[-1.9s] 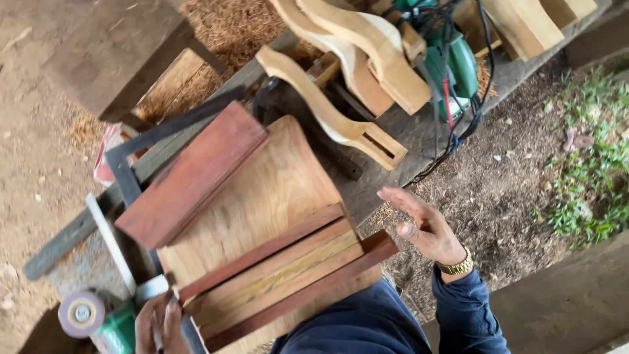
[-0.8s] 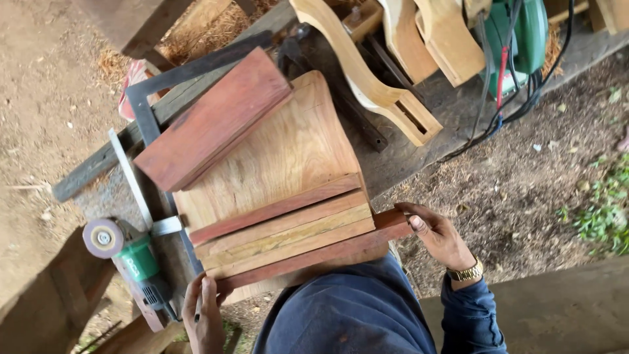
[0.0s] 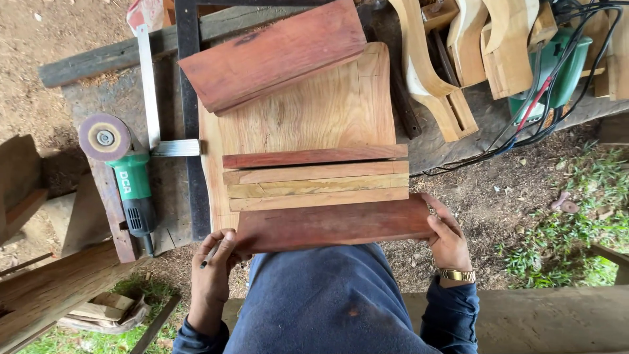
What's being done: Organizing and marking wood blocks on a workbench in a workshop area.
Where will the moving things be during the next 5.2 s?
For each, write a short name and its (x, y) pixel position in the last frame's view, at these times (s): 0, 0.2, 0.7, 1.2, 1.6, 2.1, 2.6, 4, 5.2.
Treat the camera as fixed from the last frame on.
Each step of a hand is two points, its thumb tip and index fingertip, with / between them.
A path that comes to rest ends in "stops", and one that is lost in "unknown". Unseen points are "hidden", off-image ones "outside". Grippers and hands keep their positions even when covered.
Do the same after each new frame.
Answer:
long reddish wood plank: (334, 224) (331, 228) (342, 233) (292, 43) (285, 39) (290, 56) stops
marking pen: (211, 253) (208, 260) (185, 276) (156, 119) (175, 92) (184, 205) (221, 213) (219, 221) (171, 316)
left hand: (231, 235)/(235, 231) (232, 244)/(231, 239) (216, 254)/(211, 242) (183, 102)/(178, 94) (193, 82)/(188, 72) (210, 197)/(199, 163) (257, 228)/(219, 182) (254, 241)/(213, 188) (161, 296)/(164, 291)
right hand: (440, 212)/(426, 195) (425, 229)/(427, 202) (443, 235)/(441, 210) (412, 12)/outside (382, 2)/outside (418, 171)/(423, 138) (374, 207)/(385, 183) (377, 231)/(414, 163) (267, 224)/(266, 168)

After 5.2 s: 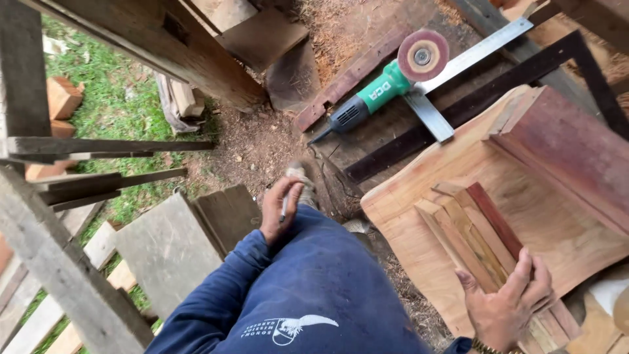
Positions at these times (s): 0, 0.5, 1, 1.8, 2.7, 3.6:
marking pen: (285, 205) (302, 128) (315, 72) outside outside outside
left hand: (299, 185)/(301, 183) (301, 111)/(305, 119) (329, 70)/(323, 67) outside outside outside/(512, 4)
right hand: (454, 273)/(526, 253) (440, 177)/(486, 172) (450, 156)/(470, 160) (429, 26)/(442, 26) outside outside

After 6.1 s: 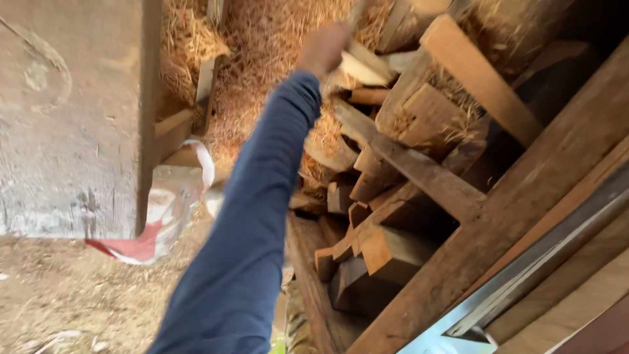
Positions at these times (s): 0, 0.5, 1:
long thin wooden stick: (354, 18) (330, 9) (275, 51)
left hand: (338, 45)/(345, 36) (301, 86)/(310, 73) (251, 146)/(234, 116)

